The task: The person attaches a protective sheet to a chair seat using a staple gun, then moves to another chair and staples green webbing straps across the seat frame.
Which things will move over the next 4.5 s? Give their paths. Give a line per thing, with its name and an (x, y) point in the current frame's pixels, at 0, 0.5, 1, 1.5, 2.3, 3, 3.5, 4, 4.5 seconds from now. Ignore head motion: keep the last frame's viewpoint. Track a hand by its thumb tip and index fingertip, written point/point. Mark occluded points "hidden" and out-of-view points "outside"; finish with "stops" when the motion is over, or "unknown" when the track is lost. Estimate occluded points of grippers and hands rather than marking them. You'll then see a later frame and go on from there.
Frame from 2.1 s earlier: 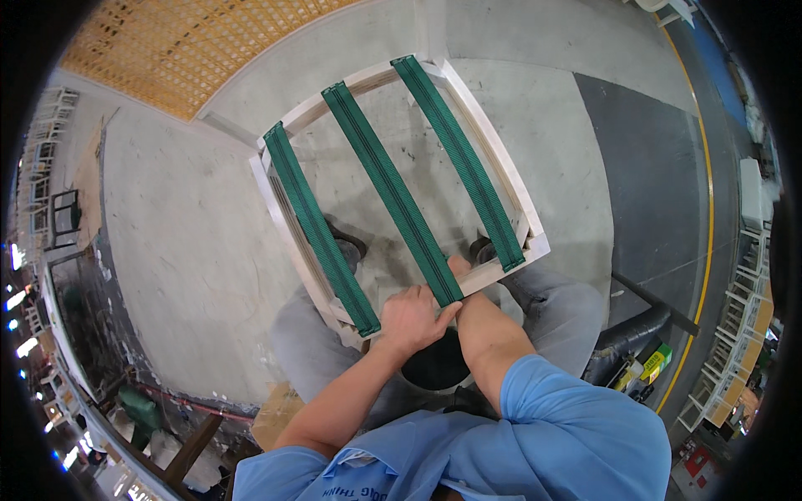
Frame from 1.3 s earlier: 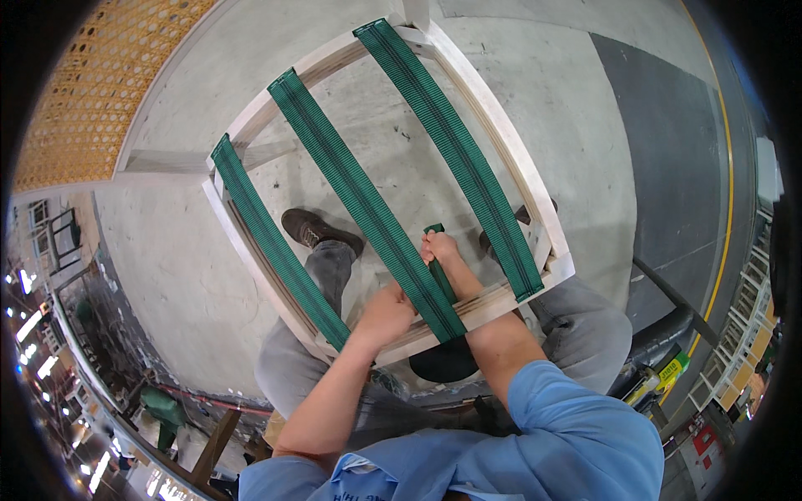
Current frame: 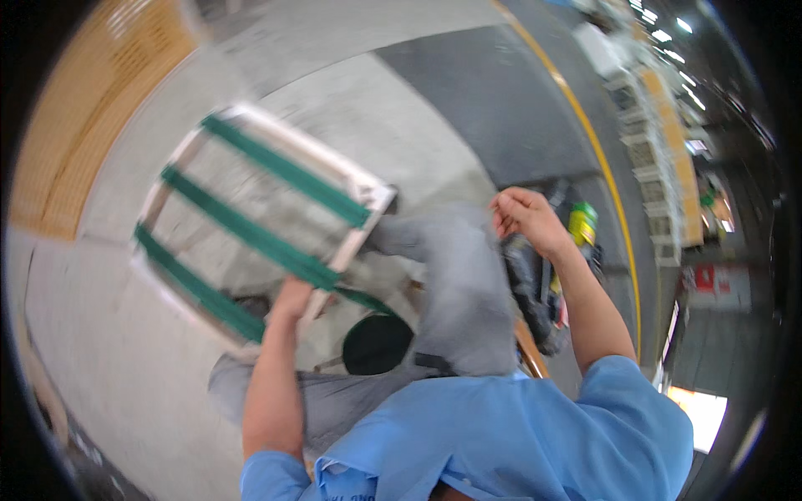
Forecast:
white wooden chair with cane back: (213, 207) (223, 190) (213, 193) stops
yellow pneumatic staple gun: hidden (567, 263) (512, 229) (382, 248) (378, 258) (430, 241) (414, 244) (376, 246) (374, 251)
long green webbing strap: (357, 298) (361, 301) (350, 310) (335, 312) (337, 311) (359, 307) (359, 296) (315, 278) (317, 283)
left hand: (324, 273)/(327, 279) (329, 251)/(333, 260) (333, 253)/(336, 263) (337, 252)/(342, 259) (338, 253)/(344, 262) (358, 277)/(331, 266) (338, 270)/(348, 266) (298, 245)/(313, 245) (297, 245)/(315, 246)
right hand: (500, 205)/(494, 216) (555, 268)/(560, 265) (492, 241)/(490, 227) (358, 268)/(370, 261) (353, 282)/(364, 270) (424, 250)/(425, 249) (395, 263)/(401, 258) (350, 266)/(358, 258) (347, 278)/(356, 266)

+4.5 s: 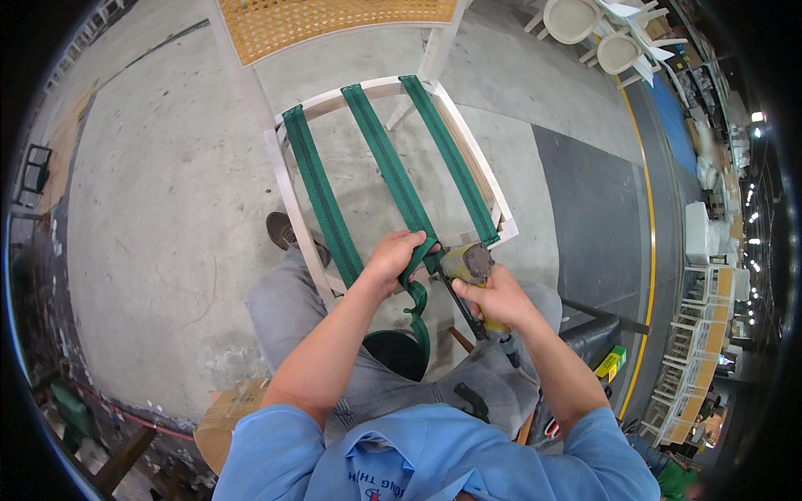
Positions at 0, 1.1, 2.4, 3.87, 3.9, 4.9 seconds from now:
yellow pneumatic staple gun: (472, 279) (579, 381) (591, 392) stops
red-handled scissors: (553, 427) (553, 427) (505, 293) (585, 440) (591, 445) (591, 445)
long green webbing strap: (415, 273) (402, 284) (413, 292) (467, 324) (471, 315) (449, 306)
left hand: (423, 232)/(433, 243) (418, 267)/(422, 260) (418, 262)/(425, 273) (456, 314)/(465, 305) (461, 317)/(470, 309) (422, 311)/(420, 304)
right hand: (451, 284)/(457, 281) (584, 363)/(571, 366) (492, 296)/(488, 270) (565, 411)/(575, 404) (566, 394)/(574, 386) (472, 307)/(467, 302)

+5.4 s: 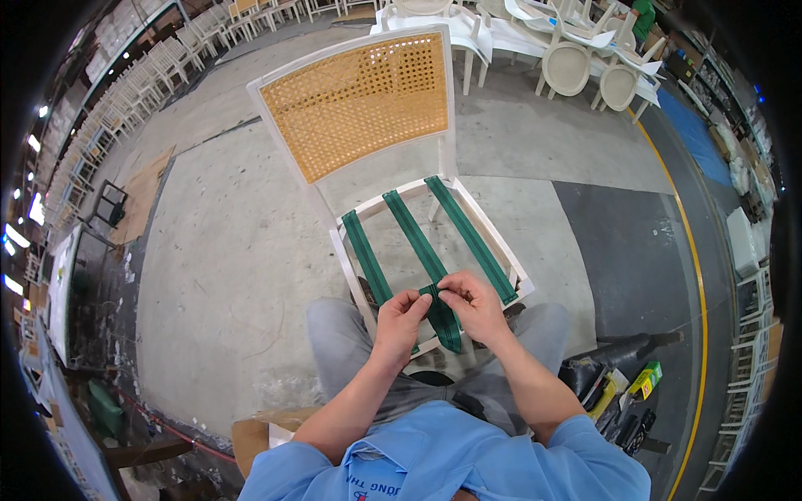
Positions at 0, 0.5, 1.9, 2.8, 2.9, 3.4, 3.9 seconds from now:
yellow pneumatic staple gun: (605, 395) (605, 395) hidden (603, 368) (605, 357) (374, 186) (361, 191)
long green webbing strap: (441, 316) (428, 302) (404, 272) (404, 277) (410, 275) stops
left hand: (425, 297)/(427, 303) (410, 282)/(405, 279) (382, 230)/(370, 209) (379, 230)/(366, 208) (382, 230)/(370, 207) stops
right hand: (443, 296)/(441, 285) (423, 275)/(420, 268) (422, 193)/(424, 190) (610, 387)/(625, 369) (614, 365)/(631, 344) (394, 198)/(402, 201) (372, 201)/(379, 204)

